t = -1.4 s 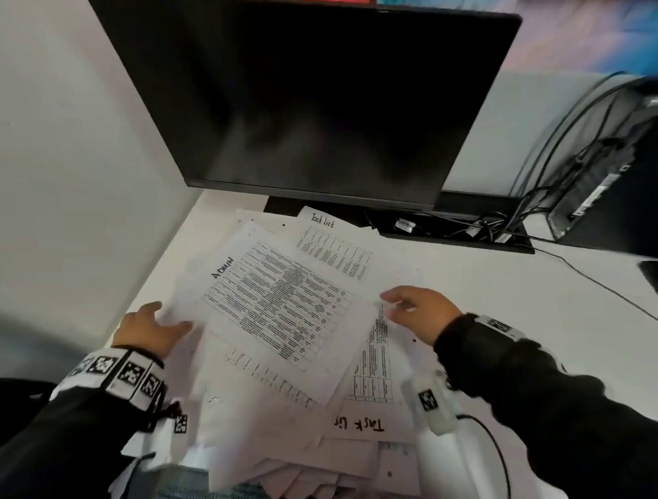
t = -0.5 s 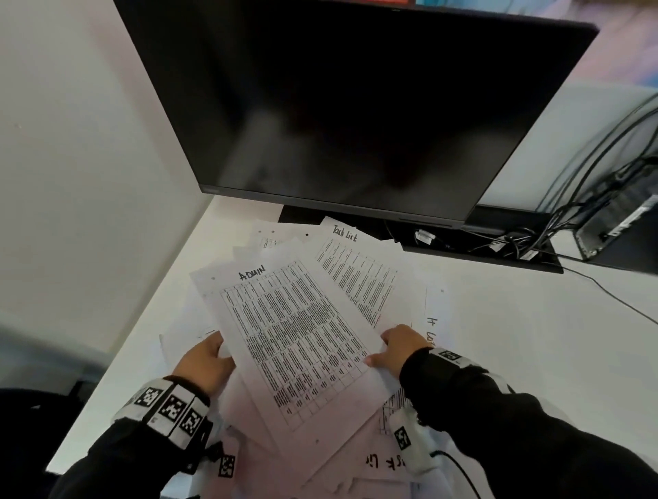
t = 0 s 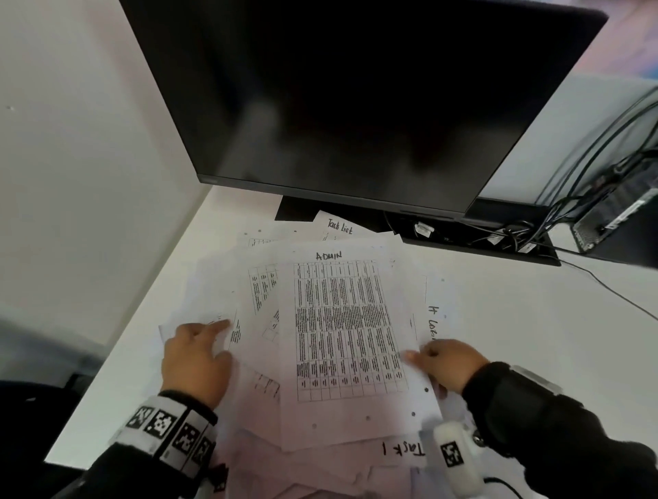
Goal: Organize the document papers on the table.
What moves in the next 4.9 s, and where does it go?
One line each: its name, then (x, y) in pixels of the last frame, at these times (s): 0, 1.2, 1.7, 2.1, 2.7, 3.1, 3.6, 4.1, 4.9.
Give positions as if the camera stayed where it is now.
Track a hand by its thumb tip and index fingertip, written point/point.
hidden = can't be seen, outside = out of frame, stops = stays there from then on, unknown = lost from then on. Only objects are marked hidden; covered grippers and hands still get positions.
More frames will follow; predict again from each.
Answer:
paper stack headed ADMIN: (344, 331) (344, 336) (313, 344) (320, 343) (335, 330) (350, 302) (374, 274) (397, 273) (392, 278)
left hand: (220, 355)/(221, 322) (260, 349)/(250, 336) (263, 353)/(244, 343) (274, 354)/(258, 328) (287, 346)/(284, 316) (285, 304)/(286, 266) (292, 260)/(278, 213) (322, 248)/(308, 217) (326, 283)/(316, 261)
right hand: (400, 350)/(426, 376) (407, 349)/(406, 338) (427, 336)/(431, 326) (417, 354)/(419, 350) (416, 309)/(419, 292) (408, 305)/(418, 278) (434, 262)/(449, 216) (541, 149)/(538, 148) (505, 203)/(497, 151)

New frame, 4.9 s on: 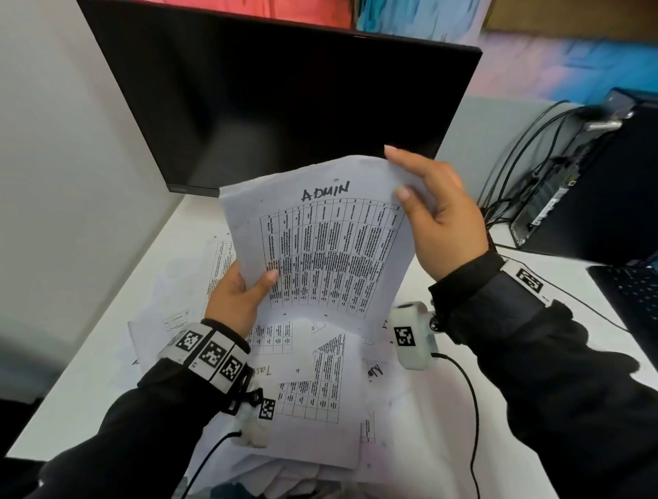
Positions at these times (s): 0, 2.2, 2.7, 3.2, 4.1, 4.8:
paper stack headed ADMIN: (324, 255) hidden hidden hidden (498, 321) (498, 321)
paper stack labeled Task List: hidden (242, 301) (242, 301) (242, 301) (258, 298) (257, 315)

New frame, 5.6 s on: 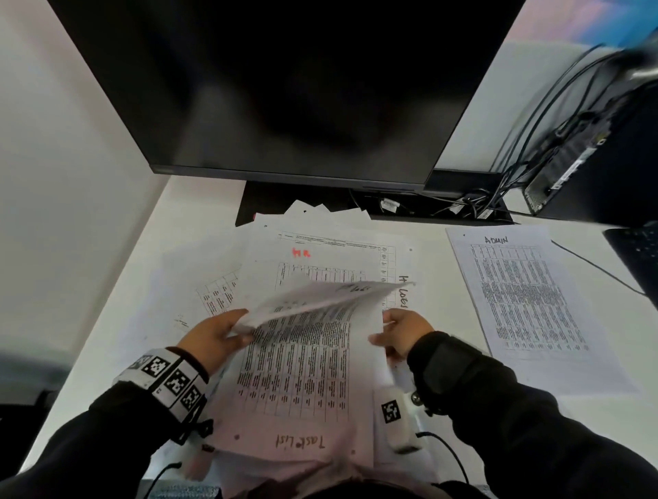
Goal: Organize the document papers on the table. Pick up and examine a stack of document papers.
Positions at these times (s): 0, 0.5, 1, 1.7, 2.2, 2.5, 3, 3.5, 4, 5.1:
paper stack labeled Task List: (296, 355) (298, 321) (310, 331) (280, 314) (299, 356) (293, 357) (263, 319) (286, 328) (273, 312) (290, 297)
left hand: (253, 337)/(265, 324) (246, 313)/(246, 306) (269, 335)/(260, 314) (235, 312)/(225, 272) (263, 336)/(264, 327) (247, 341)/(249, 326) (211, 322)/(204, 315) (226, 327)/(230, 312) (219, 307)/(218, 305) (255, 314)/(238, 316)
right hand: (372, 341)/(376, 332) (384, 332)/(386, 332) (420, 302)/(433, 290) (435, 285)/(426, 278) (404, 311)/(399, 316) (405, 331)/(396, 331) (369, 318)/(368, 320) (372, 303)/(374, 311) (372, 330)/(370, 324) (376, 312)/(380, 318)

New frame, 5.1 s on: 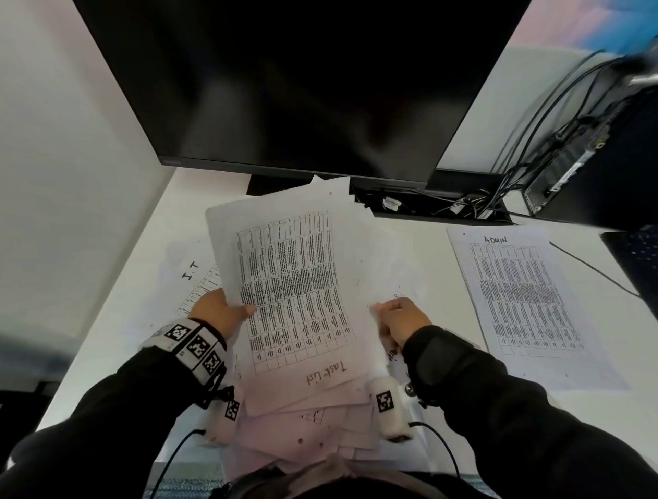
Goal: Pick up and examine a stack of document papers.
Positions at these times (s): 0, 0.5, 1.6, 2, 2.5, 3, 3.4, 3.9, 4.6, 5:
paper stack labeled Task List: (292, 290) (313, 278) (360, 228) (361, 229) (357, 215) (358, 236) (348, 248) (359, 230) (343, 223) (353, 229)
left hand: (258, 304)/(241, 306) (283, 301)/(270, 279) (313, 231)/(298, 205) (317, 247)/(304, 222) (304, 225)/(295, 212) (308, 251)/(292, 228) (303, 251)/(290, 233) (282, 225)/(291, 207) (272, 231)/(276, 207) (286, 240)/(283, 216)
right hand: (377, 305)/(380, 312) (381, 264)/(390, 240) (450, 178)/(447, 150) (432, 157)/(444, 98) (438, 189)/(449, 157) (407, 248)/(415, 219) (438, 175)/(470, 108) (464, 178)/(473, 125) (407, 225)/(406, 198) (411, 235)/(413, 208)

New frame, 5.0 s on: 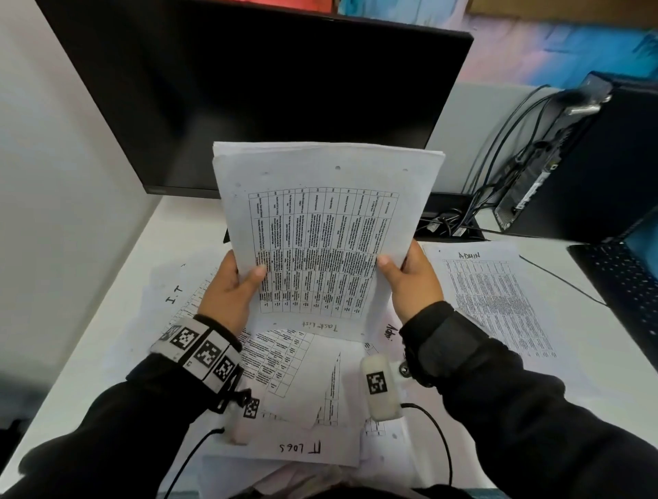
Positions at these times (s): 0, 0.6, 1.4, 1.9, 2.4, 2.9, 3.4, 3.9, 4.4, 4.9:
paper stack labeled Task List: (321, 249) (346, 252) hidden hidden hidden (489, 310) stops
paper stack headed I.T: (269, 352) (269, 352) (269, 352) (269, 352) (269, 352) (269, 352) (254, 332) (243, 336) (260, 356) (269, 351)
left hand: (262, 262)/(260, 239) (295, 261)/(299, 240) unknown
right hand: (381, 254)/(382, 229) (409, 288)/(409, 270) unknown

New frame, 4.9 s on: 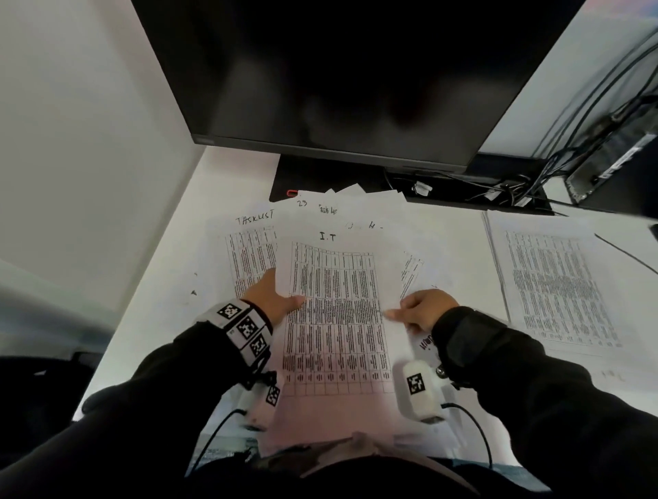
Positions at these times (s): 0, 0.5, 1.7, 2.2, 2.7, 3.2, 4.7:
paper stack headed I.T: (335, 317) (358, 303) (298, 321) (314, 316) (329, 322) (304, 317) (322, 312)
left hand: (308, 296)/(277, 272) (301, 286)/(292, 262) (252, 298)/(246, 296) (278, 295)/(248, 276) (292, 308)/(278, 300) (254, 296)/(239, 296) (287, 279)/(246, 289)
right hand: (382, 312)/(406, 319) (419, 306)/(427, 312) (401, 293)/(408, 288) (389, 292)/(382, 282) (388, 306)/(384, 296) (386, 316)/(389, 300) (391, 302)/(394, 284)

